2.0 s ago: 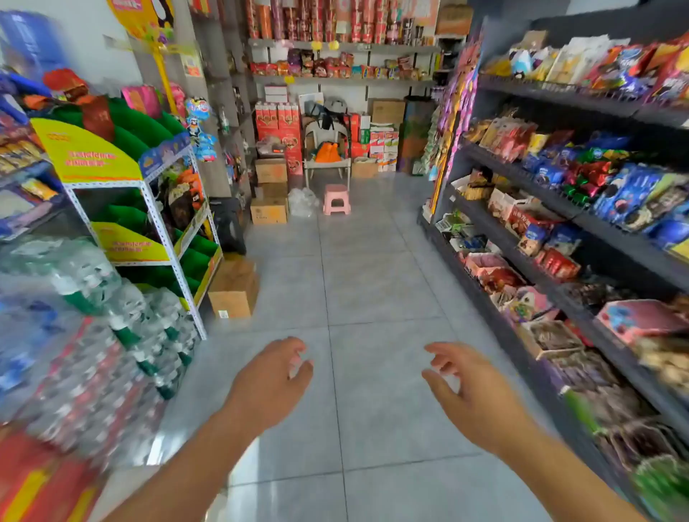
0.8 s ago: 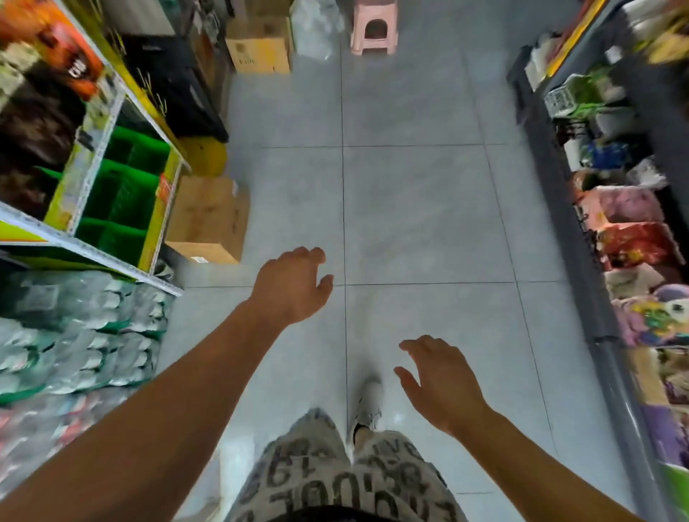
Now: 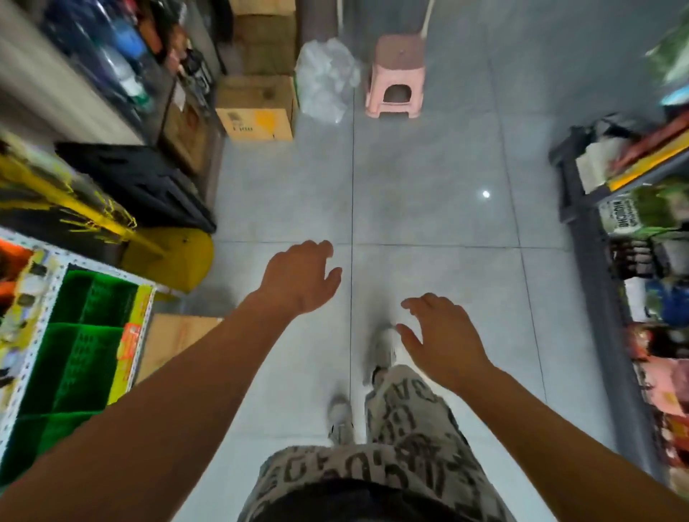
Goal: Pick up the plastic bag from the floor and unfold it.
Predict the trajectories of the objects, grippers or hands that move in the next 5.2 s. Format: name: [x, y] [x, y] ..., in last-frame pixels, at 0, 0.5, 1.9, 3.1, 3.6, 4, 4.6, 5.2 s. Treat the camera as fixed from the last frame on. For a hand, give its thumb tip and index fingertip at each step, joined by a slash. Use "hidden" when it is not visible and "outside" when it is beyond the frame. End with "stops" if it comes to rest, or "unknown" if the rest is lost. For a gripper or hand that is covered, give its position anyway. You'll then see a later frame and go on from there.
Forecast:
white translucent plastic bag: hidden hidden outside [315, 50] [312, 7] outside [296, 2] outside
left hand: [338, 267]/[329, 251] [356, 51]/[347, 52] outside [314, 54]/[313, 59] [297, 8]/[301, 8] outside/[301, 10] outside/[280, 6] outside/[275, 17]
right hand: [400, 322]/[403, 302] [409, 80]/[411, 77] outside [315, 51]/[313, 52] [302, 3]/[305, 3] outside outside outside

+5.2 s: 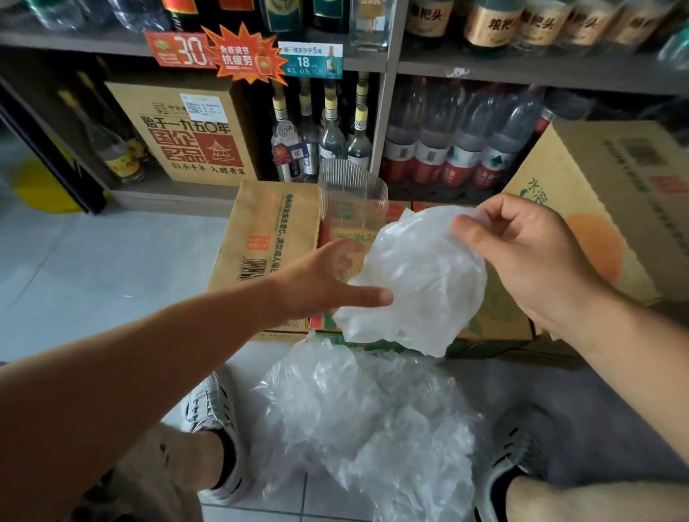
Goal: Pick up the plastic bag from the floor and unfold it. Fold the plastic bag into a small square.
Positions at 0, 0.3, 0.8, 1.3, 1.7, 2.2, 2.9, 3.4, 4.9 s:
white translucent plastic bag: [420, 280] [425, 296] [381, 273] [383, 245] [377, 226] [354, 231] [351, 232] [344, 260] [381, 277]
left hand: [399, 299]/[373, 252] [389, 278]/[380, 282] [320, 195]/[317, 203] [285, 167]/[285, 181] [285, 170]/[287, 173] [275, 175]/[273, 180] [267, 188]/[263, 194] [247, 202]/[250, 214] [346, 274]/[336, 295]
right hand: [450, 218]/[465, 235] [457, 211]/[461, 240] [464, 274]/[453, 249] [486, 228]/[489, 219] [485, 225]/[483, 231] [485, 263]/[474, 251] [481, 243]/[488, 246] [489, 251]/[503, 252] [391, 230]/[399, 223]

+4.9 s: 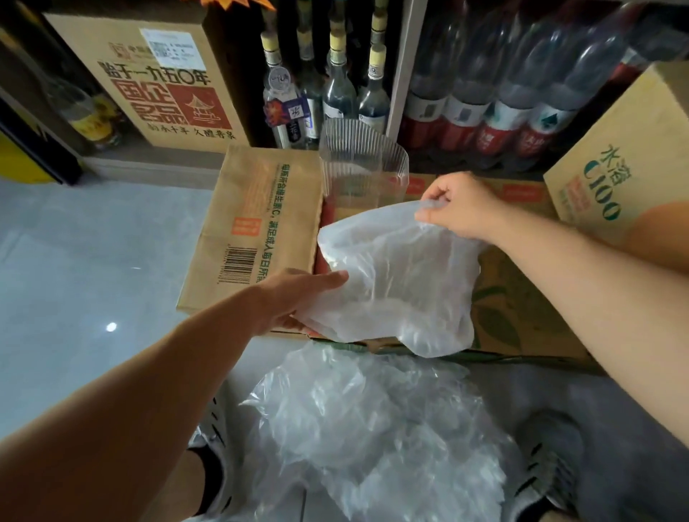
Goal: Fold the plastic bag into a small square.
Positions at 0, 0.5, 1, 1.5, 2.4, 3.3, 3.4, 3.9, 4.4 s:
white translucent plastic bag: [398, 278] [396, 283] [399, 289] [410, 280] [400, 307] [391, 303] [390, 302] [388, 290] [370, 296]
left hand: [353, 277]/[340, 297] [333, 280]/[330, 291] [336, 295]/[333, 303] [320, 288]/[331, 296] [330, 315]/[327, 316] [313, 323]/[311, 314] [313, 326]/[309, 319] [320, 321]/[310, 307] [317, 221]/[312, 226]
right hand: [412, 215]/[422, 206] [468, 297]/[463, 321] [461, 308]/[453, 295] [522, 311]/[516, 319] [435, 251]/[439, 249] [343, 212]/[358, 222] [346, 214]/[357, 219] [338, 192]/[342, 192] [359, 229]/[369, 235]

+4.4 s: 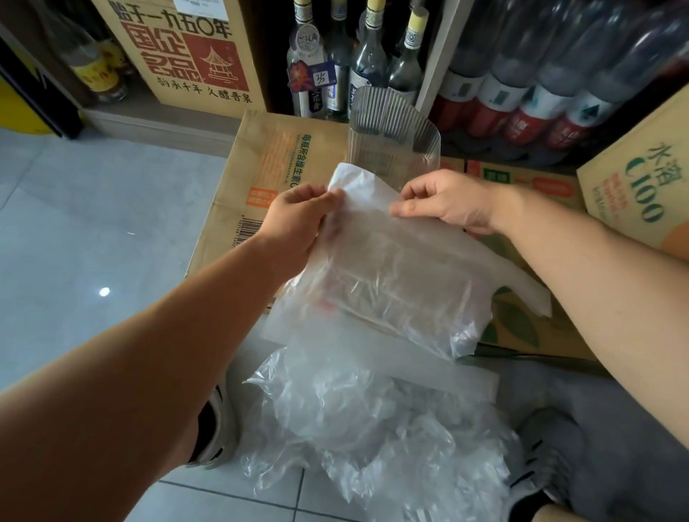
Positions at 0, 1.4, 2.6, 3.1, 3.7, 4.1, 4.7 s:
white translucent plastic bag: [393, 282] [384, 288] [396, 268] [396, 259] [395, 255] [394, 243] [392, 226]
left hand: [343, 198]/[339, 203] [316, 181]/[319, 185] [317, 184]/[314, 184] [348, 261]/[349, 260] [357, 345]/[355, 290] [330, 290]/[336, 272] [310, 217]/[310, 223]
right hand: [388, 210]/[397, 217] [468, 259]/[496, 277] [515, 205]/[529, 190] [407, 318]/[417, 310] [419, 322]/[425, 319] [440, 296]/[441, 299] [435, 241]/[446, 235]

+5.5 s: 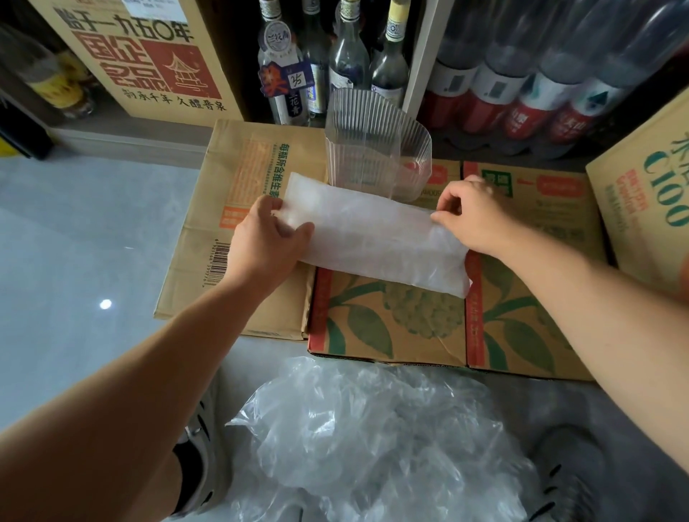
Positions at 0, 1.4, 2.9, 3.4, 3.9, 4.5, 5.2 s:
white translucent plastic bag: [382, 237] [410, 266] [428, 264] [424, 249] [423, 236] [425, 232] [435, 232]
left hand: [307, 222]/[283, 205] [381, 285]/[375, 238] [384, 309]/[382, 291] [388, 292]/[375, 261] [351, 218]/[339, 212] [346, 238]/[362, 208] [397, 266]/[386, 221]
right hand: [430, 214]/[440, 212] [442, 240]/[448, 222] [428, 321]/[438, 305] [449, 272]/[449, 278] [445, 223]/[460, 227] [458, 214]/[472, 215] [452, 241]/[468, 204]

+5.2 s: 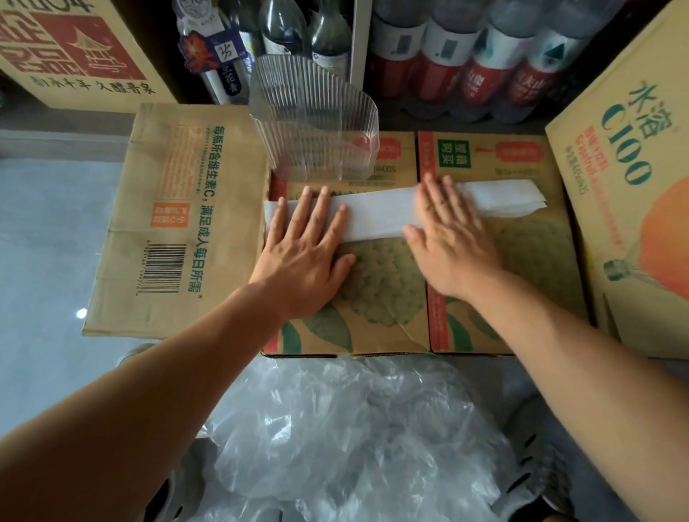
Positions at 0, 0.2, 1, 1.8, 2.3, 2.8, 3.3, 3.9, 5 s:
white translucent plastic bag: [390, 212] [397, 211] [423, 237] [418, 239] [413, 245] [426, 237] [424, 260] [419, 255] [408, 252]
left hand: [351, 252]/[338, 204] [353, 251]/[340, 202] [358, 295]/[337, 246] [354, 284]/[330, 265] [359, 305]/[345, 286] [337, 223]/[370, 253] [405, 297]/[387, 265] [397, 281]/[383, 252] [413, 320]/[412, 267]
right hand: [408, 220]/[423, 179] [428, 219]/[444, 178] [374, 286]/[377, 235] [392, 301]/[390, 270] [388, 330]/[383, 284] [414, 278]/[411, 278] [437, 253]/[426, 250] [447, 205]/[463, 188] [415, 235]/[409, 208]

